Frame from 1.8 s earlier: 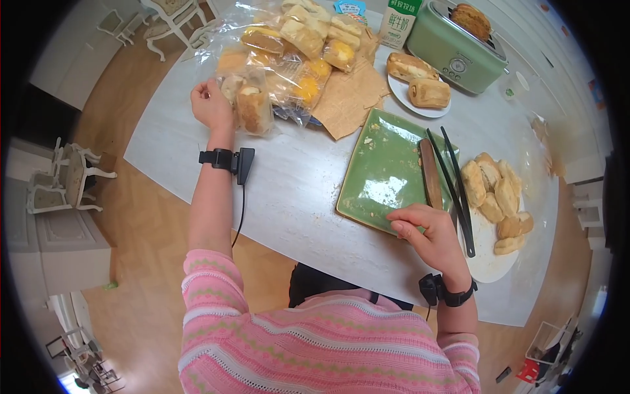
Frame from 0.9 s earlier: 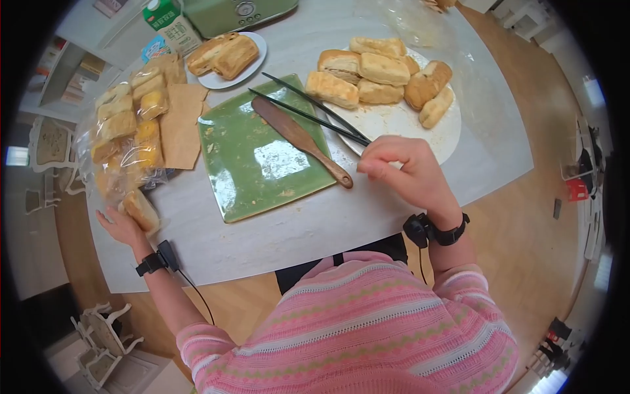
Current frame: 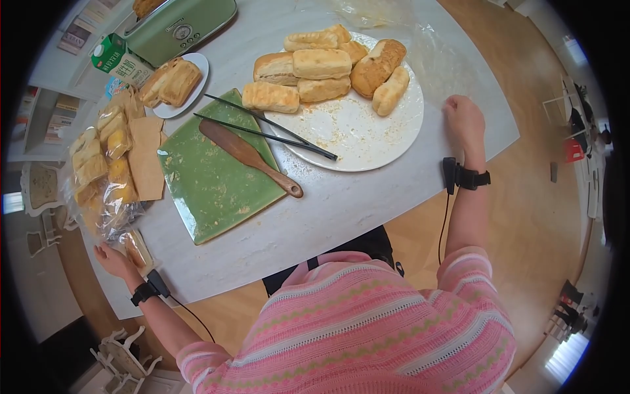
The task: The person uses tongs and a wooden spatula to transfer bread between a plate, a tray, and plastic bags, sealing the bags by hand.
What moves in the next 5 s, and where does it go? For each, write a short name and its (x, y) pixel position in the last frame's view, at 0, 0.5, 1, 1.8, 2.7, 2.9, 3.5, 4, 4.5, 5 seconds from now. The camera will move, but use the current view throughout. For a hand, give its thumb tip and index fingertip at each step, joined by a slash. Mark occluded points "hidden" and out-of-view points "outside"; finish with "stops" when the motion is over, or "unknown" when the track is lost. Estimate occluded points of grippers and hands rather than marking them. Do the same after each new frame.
clear printed plastic bag: (438, 65) (439, 65) (306, 93) (210, 181) (222, 200) (216, 190) (222, 202) (213, 197) (205, 184) (199, 177)
left hand: (101, 242)/(96, 244) (101, 241)/(91, 244) (159, 216)/(138, 188) (209, 230)/(210, 206) (205, 230)/(183, 215) (200, 239)/(161, 232) (180, 234)/(165, 220) (173, 233)/(161, 221) (241, 217)/(210, 199) (227, 196)/(213, 191)
right hand: (448, 107)/(451, 107) (459, 103)/(457, 105) (372, 142)/(361, 130) (286, 176)/(281, 137) (264, 218)/(260, 215) (255, 207)/(251, 207) (244, 220)/(248, 225) (237, 221)/(235, 221) (239, 218)/(227, 212) (244, 223)/(234, 214)

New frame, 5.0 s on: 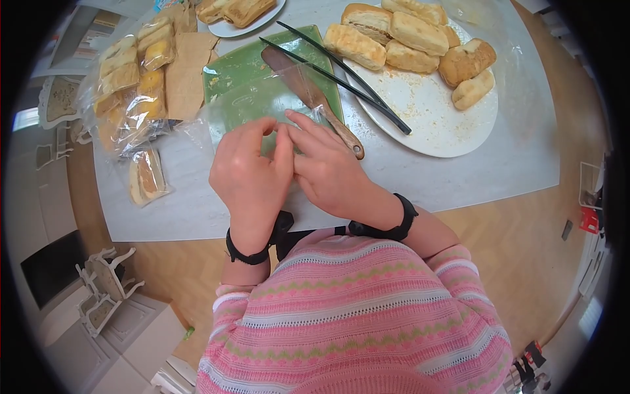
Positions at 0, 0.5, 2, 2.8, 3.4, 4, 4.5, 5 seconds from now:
black tongs: (344, 80) (344, 80) (344, 80) (323, 68) (416, 78) (426, 97) (413, 95) (423, 98)
rectangular golden bread with rippled top: (354, 46) (354, 46) (354, 46) (354, 46) (354, 46) (354, 46) (355, 55) (366, 55)
left hand: (286, 134)/(270, 124) (299, 124)/(277, 138) (266, 119)/(259, 126) (259, 113)/(251, 121) (259, 110)/(250, 115) (266, 106)/(257, 111) (267, 107)/(258, 112) (269, 103)/(261, 107)
right hand: (295, 170)/(285, 157) (299, 170)/(295, 152) (295, 169)/(290, 161) (361, 103)/(363, 81) (449, 128)/(455, 102) (464, 144)/(466, 114) (457, 135)/(455, 106) (463, 140)/(460, 118)

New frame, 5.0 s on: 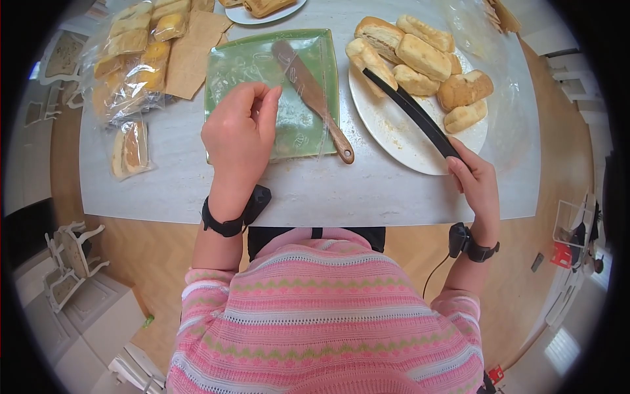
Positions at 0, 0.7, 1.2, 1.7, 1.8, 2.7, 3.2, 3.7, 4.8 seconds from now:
clear printed plastic bag: (271, 94) (261, 92) (244, 96) (237, 97) (236, 98) (249, 118) (255, 115) (256, 116) (264, 110)
black tongs: (418, 116) (388, 135) (348, 117) (339, 115) (339, 114) (330, 114) (329, 107) (345, 116) (408, 100)
rectangular golden bread with rippled top: (371, 67) (317, 101) (276, 91) (272, 89) (271, 89) (264, 86) (271, 88) (266, 92) (262, 87)
left hand: (276, 92)/(267, 95) (284, 85)/(273, 90) (294, 152)/(282, 118) (278, 151)/(276, 135) (281, 151)/(278, 135) (290, 172)/(288, 170) (287, 166)/(280, 163) (282, 161)/(276, 159) (285, 155)/(282, 153)
right hand: (450, 160)/(450, 140) (439, 174)/(436, 145) (396, 149)/(388, 122) (389, 146)/(384, 119) (390, 146)/(384, 119) (383, 147)/(377, 120) (385, 139)/(383, 113) (403, 153)/(401, 125) (443, 154)/(448, 129)

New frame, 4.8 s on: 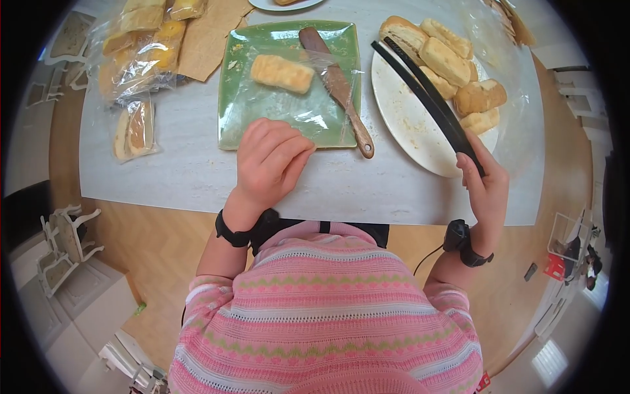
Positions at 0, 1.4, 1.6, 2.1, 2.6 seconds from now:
clear printed plastic bag: (290, 97) (306, 93) stops
black tongs: (431, 101) (472, 140) (479, 147) (473, 142) (474, 141)
right hand: (460, 157)/(465, 133) (484, 191)/(484, 174) (486, 194)/(484, 180) (478, 183)/(475, 169) (479, 182)/(475, 169)

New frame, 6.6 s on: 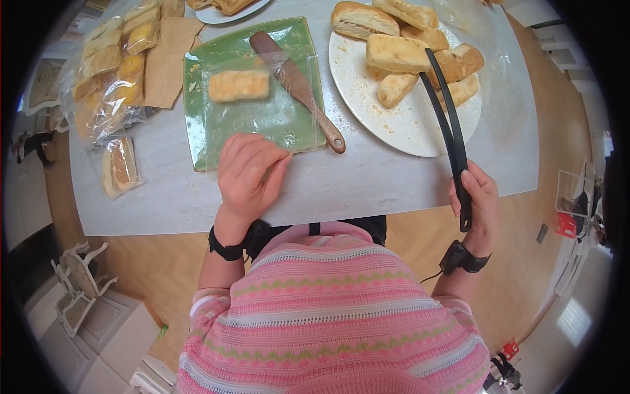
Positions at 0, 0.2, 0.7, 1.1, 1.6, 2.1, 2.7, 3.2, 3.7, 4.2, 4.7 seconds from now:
clear printed plastic bag: (258, 103) (259, 104) (252, 100) (249, 103) (225, 114) (216, 115) (221, 125) (217, 128) (213, 127) (211, 127) (202, 131)
black tongs: (451, 133) (451, 134) (444, 136) (398, 144) (364, 165) (355, 160) (346, 183) (333, 180) (330, 188) (359, 148) (334, 146)
rectangular golden bread with rippled top: (239, 86) (239, 86) (239, 86) (239, 86) (217, 94) (215, 94) (217, 99) (206, 106) (209, 100) (206, 101) (198, 104)
rectangular pale bread with smooth top: (398, 54) (396, 55) (389, 56) (312, 80) (286, 116) (267, 125) (248, 142) (237, 137) (237, 138) (250, 129) (230, 131)
left hand: (286, 155)/(282, 153) (291, 155)/(282, 150) (311, 111)/(277, 70) (274, 106)/(260, 76) (266, 105)/(263, 91) (263, 131)/(247, 112) (238, 163)/(229, 144) (251, 164)/(247, 151) (245, 159)/(242, 149) (240, 158)/(236, 147) (239, 161)/(231, 148)
right hand: (463, 169)/(452, 155) (462, 172)/(450, 159) (458, 178)/(445, 162) (424, 188)/(410, 168) (402, 205)/(389, 185) (394, 201)/(381, 183) (389, 218)/(374, 202) (368, 211)/(354, 198) (372, 222)/(357, 206) (397, 191)/(390, 167) (372, 185)/(368, 160)

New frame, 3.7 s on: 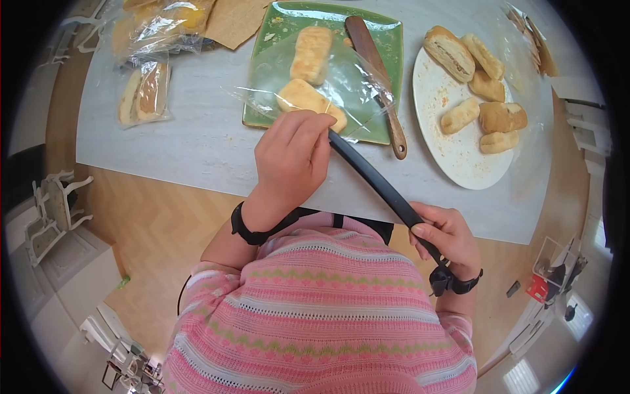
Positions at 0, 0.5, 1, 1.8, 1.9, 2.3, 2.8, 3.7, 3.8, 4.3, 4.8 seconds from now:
clear printed plastic bag: (310, 84) (304, 83) (291, 83) (273, 83) (272, 84) (274, 85) (303, 78) (307, 79) (306, 77) (306, 72) (333, 74)
black tongs: (384, 187) (421, 160) (403, 149) (388, 125) (383, 139) (363, 134) (395, 135) (389, 170) (386, 156) (375, 155) (458, 162)
rectangular golden bread with rippled top: (311, 55) (306, 55) (296, 54) (274, 54) (274, 55) (275, 57) (327, 44) (329, 47) (327, 46) (318, 43) (330, 41)
rectangular pale bread with smooth top: (311, 105) (318, 102) (291, 97) (288, 99) (280, 103) (292, 106) (329, 92) (319, 80) (312, 66) (302, 64) (312, 62)
left hand: (321, 130)/(329, 119) (314, 127)/(320, 114) (312, 130)/(316, 113) (296, 124)/(297, 112) (298, 127)/(299, 113) (304, 133)/(307, 122) (305, 124)/(307, 113) (321, 133)/(324, 121) (322, 135)/(326, 123) (318, 133)/(319, 121) (317, 131)/(314, 113)
right hand: (416, 229)/(402, 211) (444, 208)/(440, 185) (431, 197)/(429, 173) (420, 163)/(415, 143) (417, 176)/(411, 156) (398, 168)/(388, 151) (418, 177)/(411, 159) (423, 216)/(414, 195) (415, 207)/(407, 186) (407, 195)/(399, 176) (469, 215)/(463, 193)

